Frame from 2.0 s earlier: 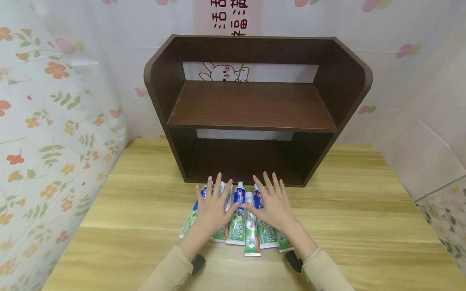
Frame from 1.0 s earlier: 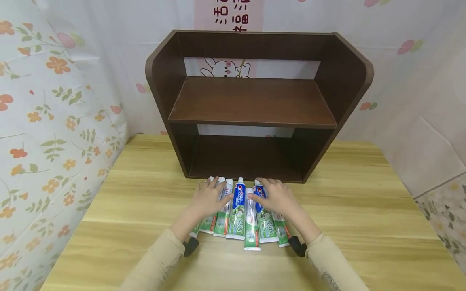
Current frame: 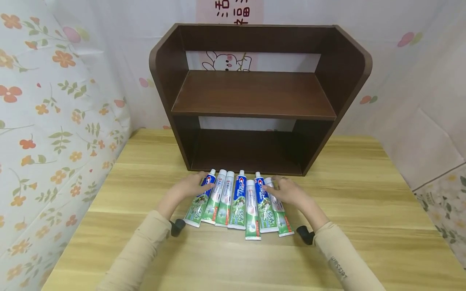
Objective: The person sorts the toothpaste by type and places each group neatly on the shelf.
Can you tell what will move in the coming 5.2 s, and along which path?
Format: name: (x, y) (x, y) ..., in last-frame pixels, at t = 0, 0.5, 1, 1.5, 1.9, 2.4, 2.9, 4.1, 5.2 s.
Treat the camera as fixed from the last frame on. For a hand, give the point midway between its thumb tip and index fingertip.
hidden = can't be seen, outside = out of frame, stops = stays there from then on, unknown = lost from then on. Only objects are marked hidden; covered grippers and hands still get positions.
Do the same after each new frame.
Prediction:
left hand: (212, 180) (202, 175) (190, 170) (186, 163) (187, 159) (187, 155) (187, 149) (186, 144) (187, 145)
right hand: (271, 183) (275, 184) (276, 187) (276, 194) (276, 197) (276, 197) (276, 196) (275, 196) (278, 202)

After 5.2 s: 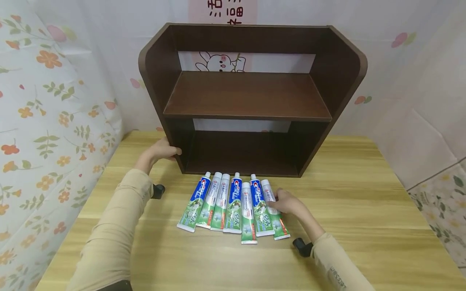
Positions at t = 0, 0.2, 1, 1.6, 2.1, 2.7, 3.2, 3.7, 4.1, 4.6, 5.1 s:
white and green toothpaste tube: (274, 209) (274, 209) (274, 209) (275, 210) (277, 207) (268, 199) (252, 190) (240, 183) (231, 179) (219, 169) (207, 159)
right hand: (274, 204) (274, 206) (274, 206) (276, 206) (277, 202) (268, 194) (253, 185) (242, 177) (233, 173) (222, 163) (210, 155)

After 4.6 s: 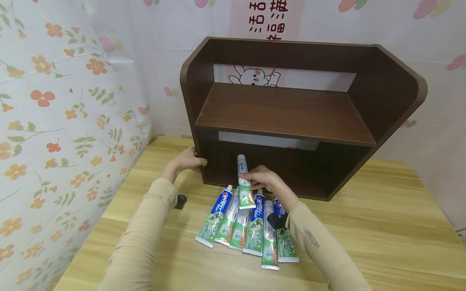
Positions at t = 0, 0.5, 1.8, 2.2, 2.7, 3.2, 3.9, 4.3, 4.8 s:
white and green toothpaste tube: (244, 182) (233, 171) (221, 164) stops
right hand: (246, 176) (235, 167) (229, 155) (227, 158) (235, 160) (242, 163) (250, 166) (255, 168) (262, 171)

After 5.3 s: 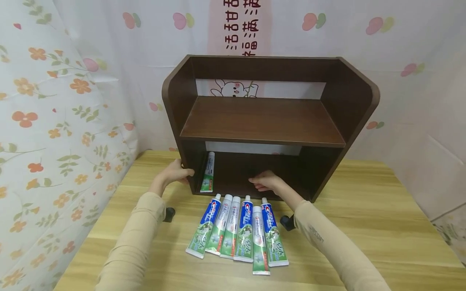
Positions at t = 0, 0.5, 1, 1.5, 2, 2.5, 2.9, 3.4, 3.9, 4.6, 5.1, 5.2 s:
right hand: (255, 181) (263, 186) (270, 194) (275, 204) (277, 211) (275, 221) (273, 225) (272, 227) (273, 229) (276, 229) stops

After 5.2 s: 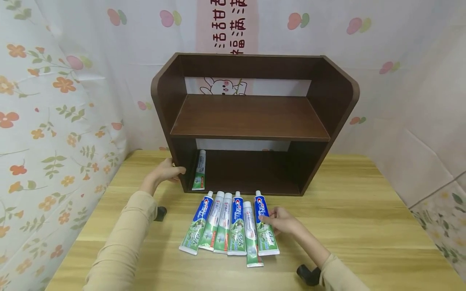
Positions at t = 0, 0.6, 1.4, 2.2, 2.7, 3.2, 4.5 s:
blue and green toothpaste tube: (264, 223) (257, 208) (249, 200) (239, 192) (232, 186) (225, 178) (212, 130)
right hand: (266, 220) (258, 203) (251, 193) (241, 186) (233, 179) (226, 170) (214, 125)

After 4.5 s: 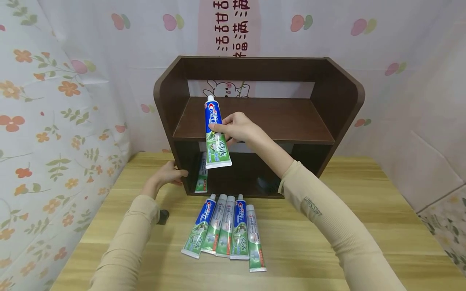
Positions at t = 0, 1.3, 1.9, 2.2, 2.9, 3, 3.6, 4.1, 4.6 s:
blue and green toothpaste tube: (215, 133) (198, 112) stops
right hand: (217, 128) (203, 105) (205, 106) (209, 106) (216, 121) (217, 122) (226, 135) (240, 146) (251, 164)

